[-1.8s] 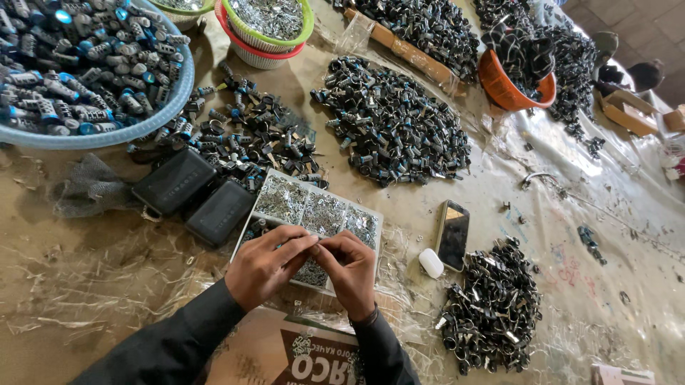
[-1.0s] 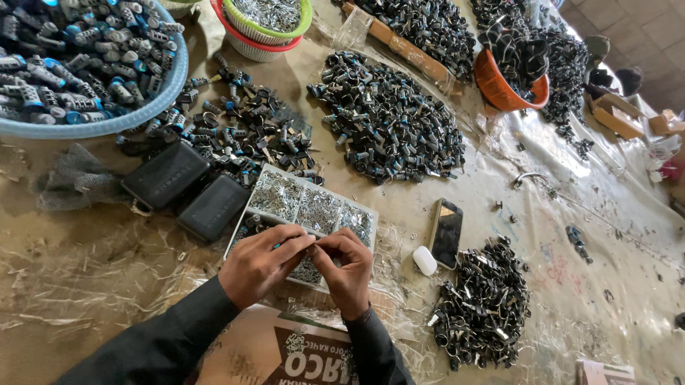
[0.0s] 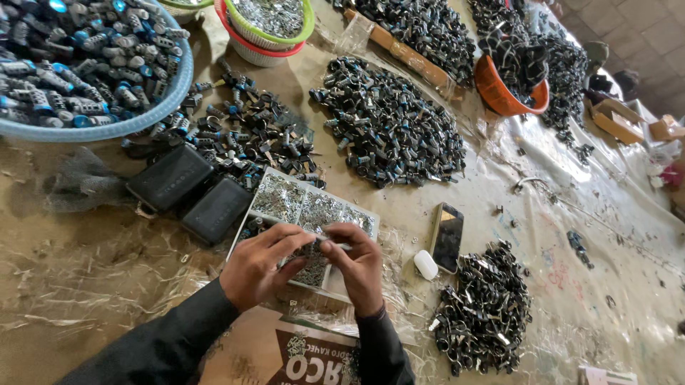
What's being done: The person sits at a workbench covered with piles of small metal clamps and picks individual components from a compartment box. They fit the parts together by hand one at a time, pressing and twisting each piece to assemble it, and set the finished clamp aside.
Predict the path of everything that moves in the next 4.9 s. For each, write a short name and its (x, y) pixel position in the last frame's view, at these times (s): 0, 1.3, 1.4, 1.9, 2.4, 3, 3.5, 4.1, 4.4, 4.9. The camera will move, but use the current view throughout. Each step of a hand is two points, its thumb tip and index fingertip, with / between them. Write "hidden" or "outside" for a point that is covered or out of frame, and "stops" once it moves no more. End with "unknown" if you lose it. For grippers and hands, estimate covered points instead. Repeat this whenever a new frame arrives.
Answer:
gray lock cylinder with blue cap: (308, 248) (297, 252) (300, 251) (300, 252) (299, 250) (302, 251) (293, 256) (299, 255) stops
right hand: (324, 245)/(326, 233) (314, 247)/(318, 244) (314, 246)/(317, 242) (311, 256)/(311, 243) (317, 243)/(323, 246) (316, 249)/(314, 247) (306, 257)/(309, 253) (311, 257)/(312, 252) (312, 257)/(312, 250) (315, 245)/(317, 241)

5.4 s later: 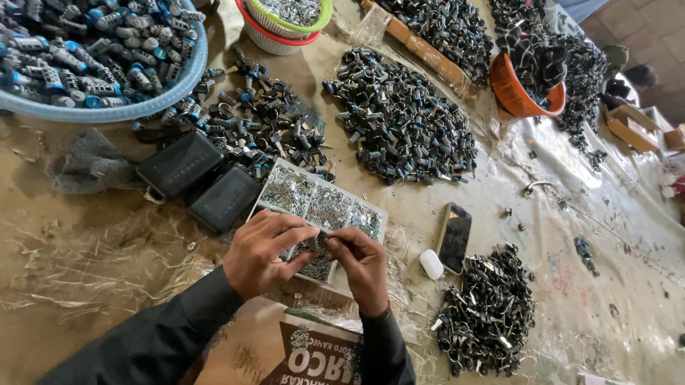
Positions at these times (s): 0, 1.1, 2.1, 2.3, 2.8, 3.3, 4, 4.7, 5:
left hand: (309, 253)/(314, 229) (314, 260)/(322, 242) (306, 253)/(311, 230) stops
right hand: (329, 242)/(327, 239) (329, 252)/(338, 228) (319, 240)/(322, 238) (319, 240)/(324, 241) (323, 245)/(322, 244) (324, 244)/(320, 244) (313, 251)/(312, 241) stops

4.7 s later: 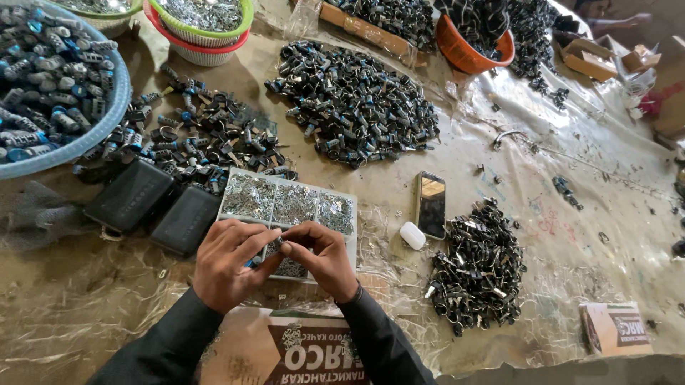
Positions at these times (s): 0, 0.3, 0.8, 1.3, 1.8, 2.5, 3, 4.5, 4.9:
black-headed keys on a ring: hidden hidden hidden hidden hidden hidden hidden (450, 312) (418, 299)
left hand: (279, 251)/(274, 231) (280, 253)/(275, 231) (280, 252)/(275, 231) (281, 252)/(275, 230) (282, 253)/(276, 230) (281, 253)/(274, 232) (279, 258)/(270, 237) (270, 253)/(260, 230) (270, 252)/(258, 229)
right hand: (286, 247)/(284, 238) (285, 249)/(284, 239) (283, 253)/(283, 243) (285, 250)/(283, 240) (284, 251)/(282, 241) (284, 253)/(284, 234) (323, 268)/(320, 244) (460, 306)/(456, 297) (407, 298)/(413, 294)

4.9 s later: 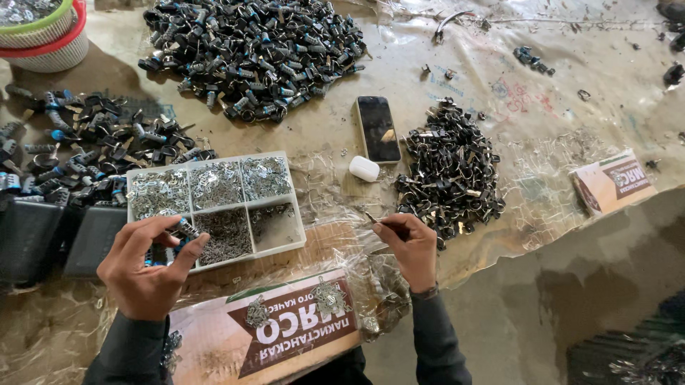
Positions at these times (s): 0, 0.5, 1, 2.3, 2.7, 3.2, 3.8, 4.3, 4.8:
gray lock cylinder with blue cap: (188, 229) (188, 231) (189, 231) (178, 224) (125, 361) (252, 370) (288, 357) (298, 351) (301, 352)
black-headed keys on a ring: (385, 226) (369, 224) (359, 219) stops
left hand: (201, 237)/(175, 219) (200, 237)/(176, 219) (202, 239)/(178, 220) (187, 233)/(157, 217) (155, 363)/(104, 350) (266, 379)/(237, 355) (293, 370)/(278, 337) (296, 369)/(287, 338) (296, 366)/(297, 341)
right hand: (378, 229)/(383, 222) (363, 224)/(365, 218) (364, 221)/(364, 213) (373, 220)/(376, 207) (278, 373)/(278, 335) (301, 380)/(291, 361) (316, 347)/(317, 339) (311, 347)/(314, 343) (308, 349)/(308, 334)

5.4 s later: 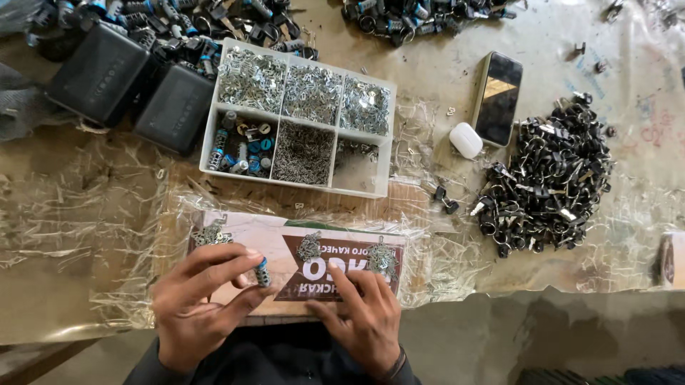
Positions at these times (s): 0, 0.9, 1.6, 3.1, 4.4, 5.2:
gray lock cylinder with blue cap: (262, 273) (298, 294) (302, 296) (326, 307) (121, 281) (202, 272)
left hand: (265, 285)/(254, 255) (293, 309)/(292, 276) (296, 311)/(297, 279) (321, 320)/(326, 288) (144, 290)/(95, 267) (211, 284)/(187, 256)
right hand: (310, 303)/(332, 263) (314, 323)/(338, 277) (311, 330)/(336, 285) (333, 308)/(338, 304) (241, 310)/(243, 265) (259, 319)/(279, 252)

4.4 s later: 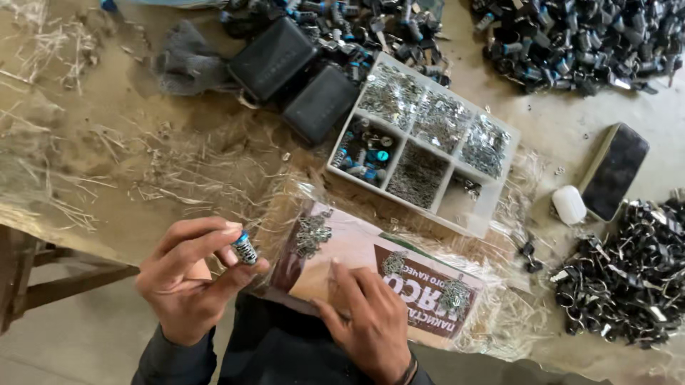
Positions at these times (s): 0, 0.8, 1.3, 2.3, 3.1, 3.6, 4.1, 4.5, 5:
gray lock cylinder with blue cap: (245, 248) (306, 261) (357, 311) (390, 338) (401, 336) (389, 328) (380, 318) (375, 315) (395, 333)
left hand: (257, 261)/(232, 231) (307, 274)/(300, 243) (355, 324)/(357, 293) (377, 351)/(392, 321) (391, 348)/(405, 320) (381, 341)/(393, 315) (375, 333)/(385, 299) (368, 328)/(379, 297) (388, 348)/(402, 317)
right hand: (317, 303)/(333, 264) (327, 317)/(364, 261) (365, 344)/(374, 342) (394, 365)/(400, 356) (400, 341)/(408, 337) (391, 327)/(415, 309) (378, 345)/(396, 324) (363, 332)/(399, 289) (405, 344)/(418, 339)

